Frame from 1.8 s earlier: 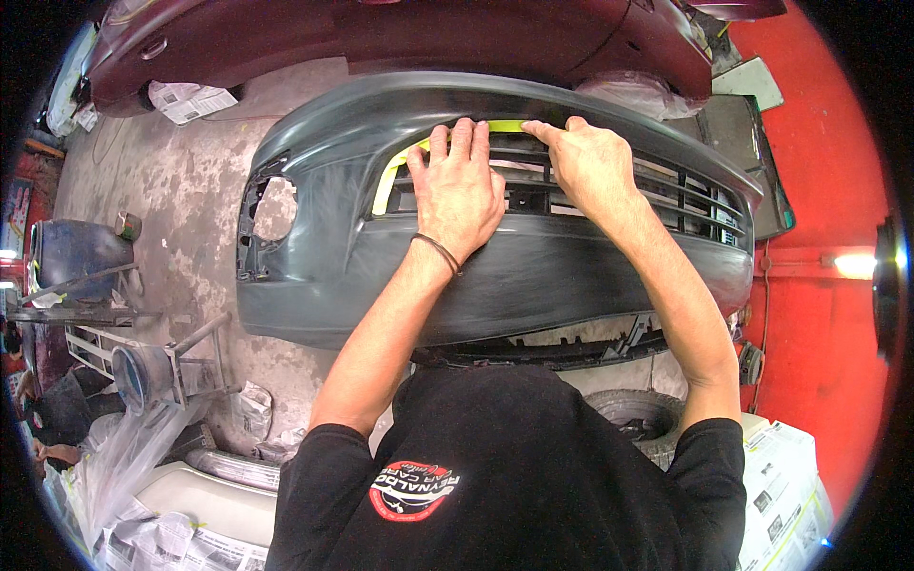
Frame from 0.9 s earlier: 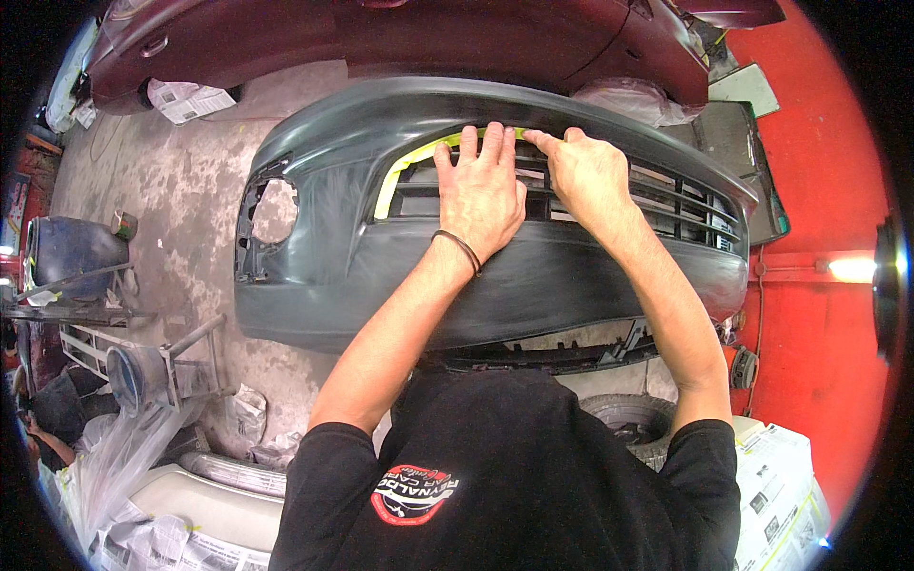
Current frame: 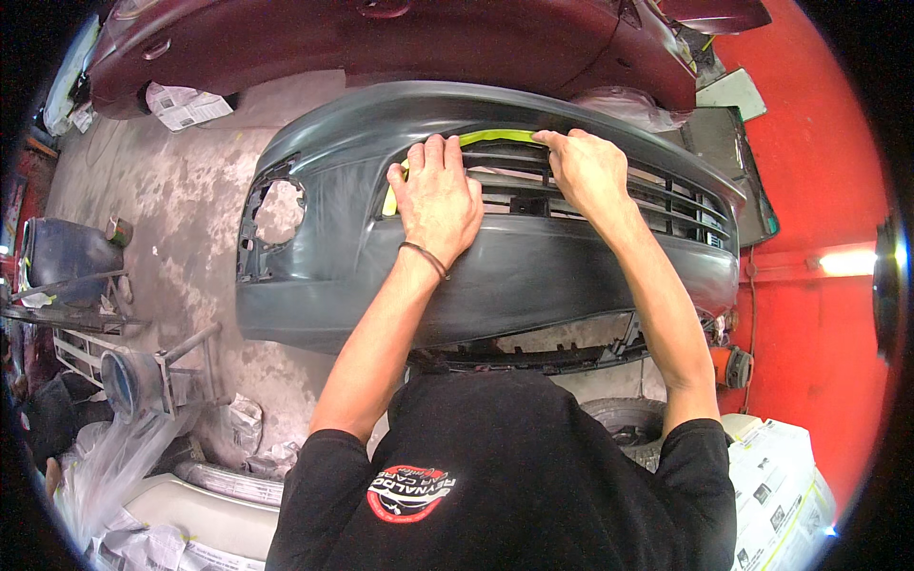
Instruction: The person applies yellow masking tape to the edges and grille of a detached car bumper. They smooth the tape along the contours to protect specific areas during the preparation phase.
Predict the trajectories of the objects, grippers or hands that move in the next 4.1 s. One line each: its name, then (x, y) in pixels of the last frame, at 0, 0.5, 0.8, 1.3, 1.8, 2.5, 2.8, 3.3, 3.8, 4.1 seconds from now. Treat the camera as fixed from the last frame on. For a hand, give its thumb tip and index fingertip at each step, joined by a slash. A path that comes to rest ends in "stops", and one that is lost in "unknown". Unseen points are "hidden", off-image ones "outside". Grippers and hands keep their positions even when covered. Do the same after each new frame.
left hand: (463, 179)/(452, 138) (474, 166)/(466, 133) (397, 174)/(383, 152) (400, 175)/(385, 154) (499, 165)/(489, 127) (503, 175)/(503, 131) (493, 176)/(492, 132) (493, 177)/(497, 132) (499, 177)/(498, 133) (530, 179)/(536, 137)
right hand: (557, 149)/(541, 135) (551, 145)/(539, 132) (524, 138)/(514, 130) (522, 143)/(512, 136) (534, 140)/(518, 133) (663, 199)/(651, 181) (684, 212)/(673, 194) (681, 198)/(669, 183) (669, 188)/(658, 175) (668, 189)/(656, 176)

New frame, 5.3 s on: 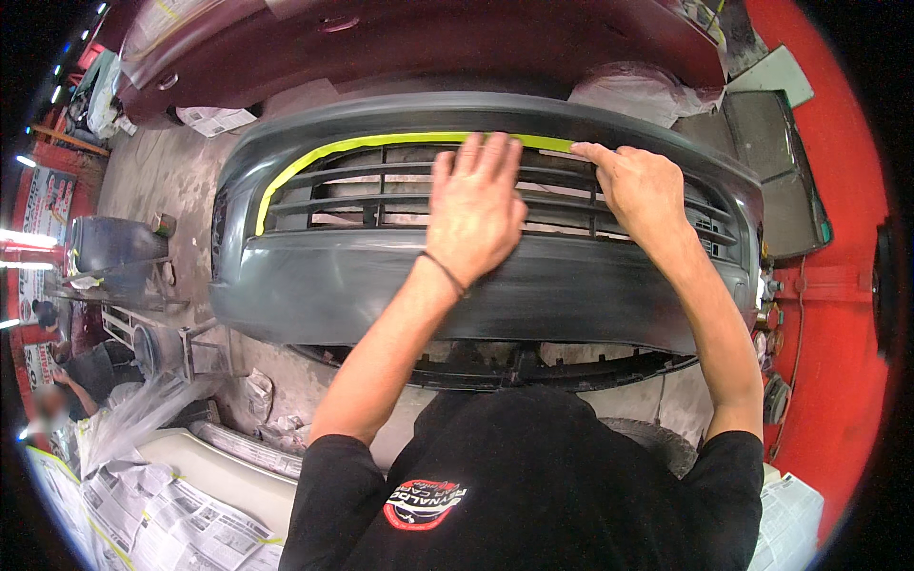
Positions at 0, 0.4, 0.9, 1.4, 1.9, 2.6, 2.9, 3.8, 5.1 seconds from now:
left hand: (513, 193)/(513, 141) (430, 183)/(437, 134) (417, 180)/(420, 133) (435, 181)/(433, 133) (506, 188)/(508, 136) (405, 175)/(405, 132) (328, 181)/(324, 146) (554, 182)/(546, 136) (522, 182)/(509, 133)
right hand: (601, 165)/(580, 145) (605, 163)/(585, 143) (614, 178)/(590, 159) (603, 165)/(581, 145) (602, 165)/(580, 145) (616, 160)/(594, 143) (613, 158)/(594, 141) (586, 156)/(567, 138) (709, 225)/(696, 202)

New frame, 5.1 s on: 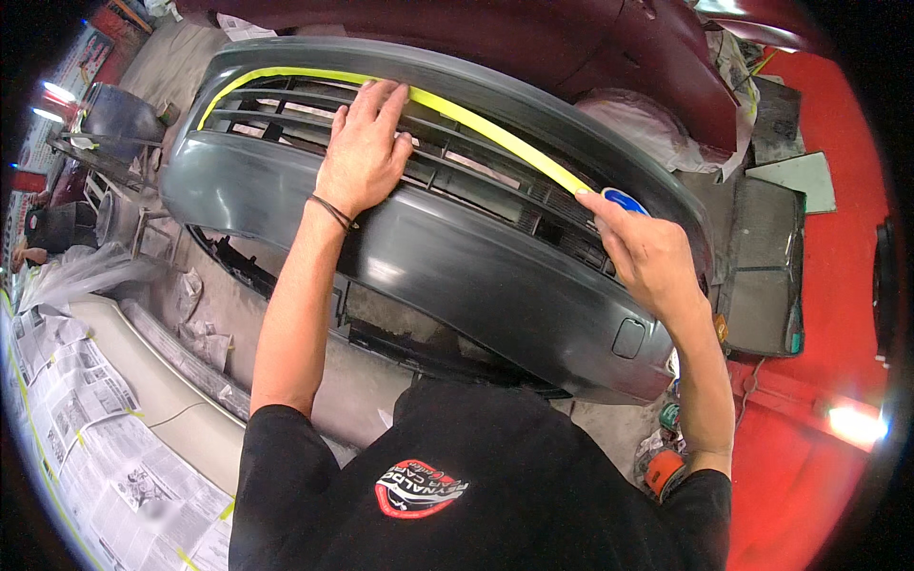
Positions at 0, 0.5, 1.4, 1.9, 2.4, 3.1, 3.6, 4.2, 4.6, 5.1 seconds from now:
roll of yellow masking tape: (623, 206) (648, 218) (649, 207) (646, 204) (650, 204) (645, 199) (643, 198) (646, 196) (662, 252) (672, 217)
left hand: (401, 133)/(400, 85) (390, 136)/(395, 86) (397, 132)/(398, 86) (405, 136)/(412, 90) (529, 190)/(555, 144) (312, 94)/(321, 64) (286, 95)/(273, 66) (294, 90)/(289, 63) (316, 103)/(326, 66) (312, 105)/(323, 66)
right hand: (604, 231)/(586, 195) (621, 241)/(597, 204) (626, 219)/(599, 180) (622, 213)/(597, 177) (627, 213)/(602, 177) (627, 208)/(606, 177) (630, 206)/(607, 180) (634, 206)/(607, 174) (654, 265)/(616, 221) (648, 223)/(613, 190)

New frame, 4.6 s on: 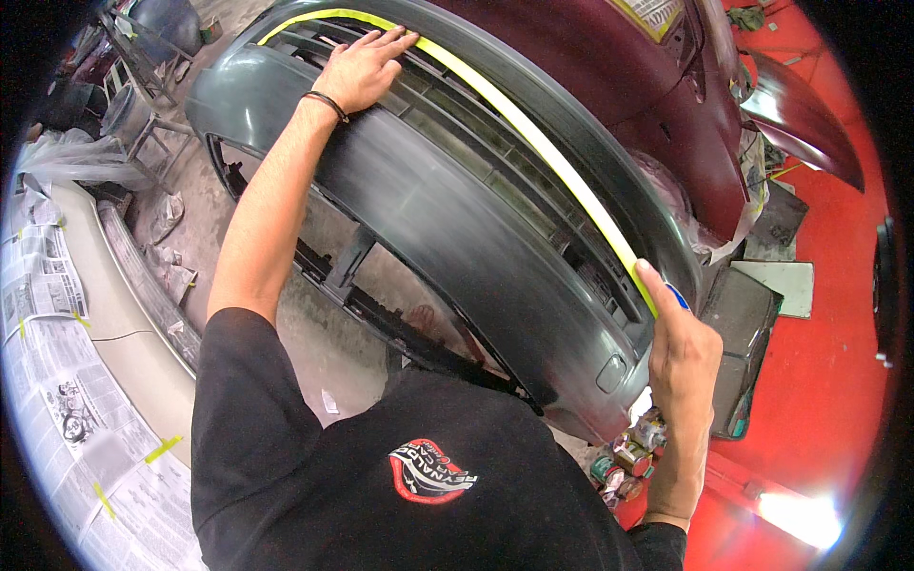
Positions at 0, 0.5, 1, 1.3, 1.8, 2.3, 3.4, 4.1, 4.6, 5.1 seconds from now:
roll of yellow masking tape: (671, 300) (678, 276) (677, 268) (674, 269) (671, 267) (668, 267) (666, 267) (664, 265) (654, 250) (645, 247)
left hand: (390, 63)/(412, 34) (384, 64)/(410, 33) (383, 67)/(410, 35) (422, 92)/(450, 57) (508, 160)/(540, 127) (462, 117)/(494, 89) (539, 172)/(568, 144) (567, 207)/(594, 177) (600, 251)/(627, 217) (551, 200)/(555, 150)
right hand: (659, 310)/(642, 262) (656, 275)/(636, 238) (651, 254)/(635, 225) (647, 256)/(633, 226) (645, 255)/(629, 223) (640, 261)/(626, 220) (631, 255)/(625, 220) (625, 252)/(623, 216) (633, 254)/(631, 228) (620, 265)/(618, 241)

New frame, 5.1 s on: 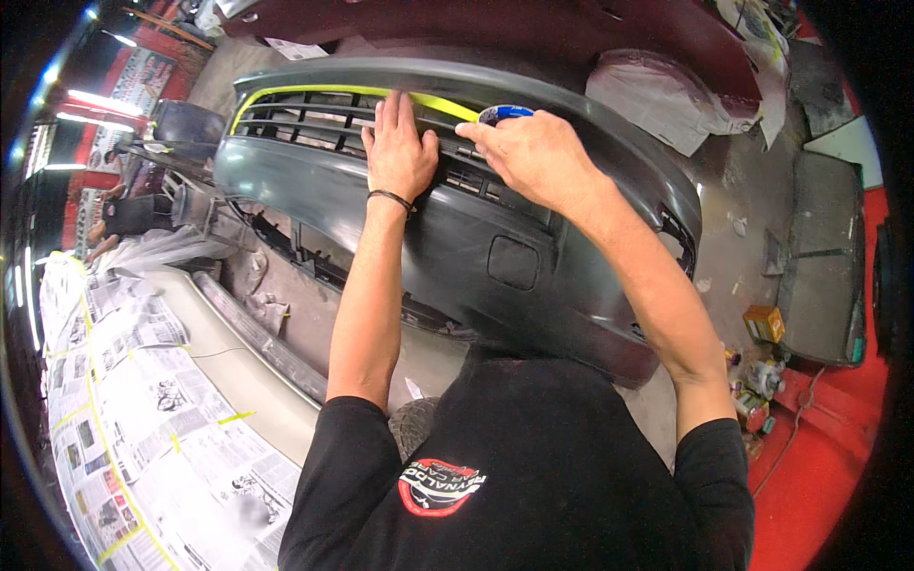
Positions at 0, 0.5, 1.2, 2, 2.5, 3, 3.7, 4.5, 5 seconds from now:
roll of yellow masking tape: (508, 118) (537, 139) (630, 158) (633, 171) (629, 178) (626, 180) (620, 181) (616, 184) (595, 172)
left hand: (424, 133)/(402, 96) (417, 136)/(397, 97) (424, 137)/(405, 99) (431, 147)/(436, 103) (433, 148)/(434, 103) (445, 155)/(450, 107) (428, 143)/(431, 103) (448, 147)/(462, 109) (464, 149)/(471, 108)
right hand: (484, 150)/(467, 130) (507, 168)/(488, 150) (599, 171)/(571, 148) (603, 182)/(575, 157) (602, 193)/(571, 165) (598, 188)/(573, 164) (602, 192)/(575, 166) (593, 192)/(576, 155) (579, 170)/(582, 114)

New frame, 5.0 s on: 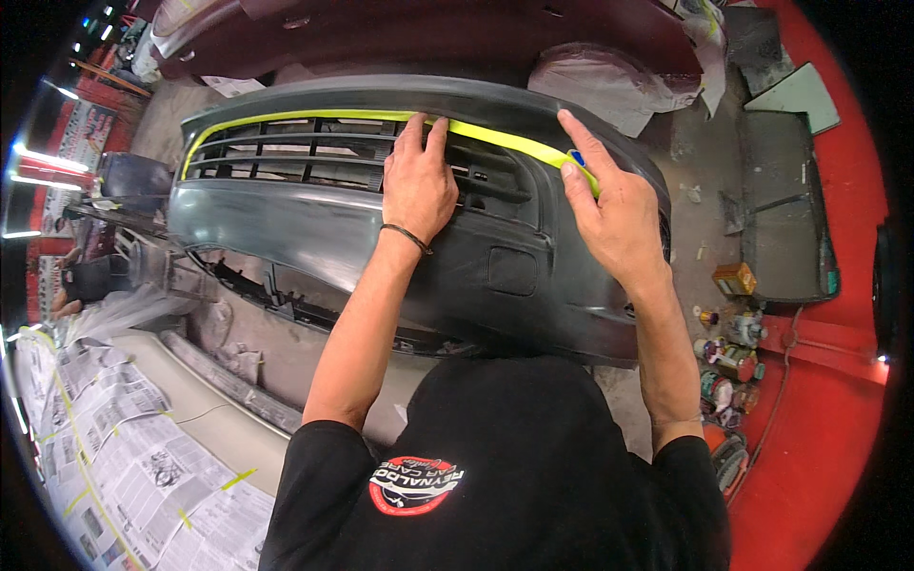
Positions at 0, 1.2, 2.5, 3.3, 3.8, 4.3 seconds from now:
roll of yellow masking tape: (583, 170) hidden (574, 237) hidden hidden (613, 221)
left hand: (435, 163)/(440, 119) (445, 164)/(443, 121) (432, 166)/(437, 123) (450, 160)/(447, 120) (459, 166)/(453, 120) (422, 150)/(434, 114)
right hand: (566, 170)/(564, 115) (525, 213)/(516, 198) (543, 240)/(571, 209) (532, 166)/(551, 175) stops

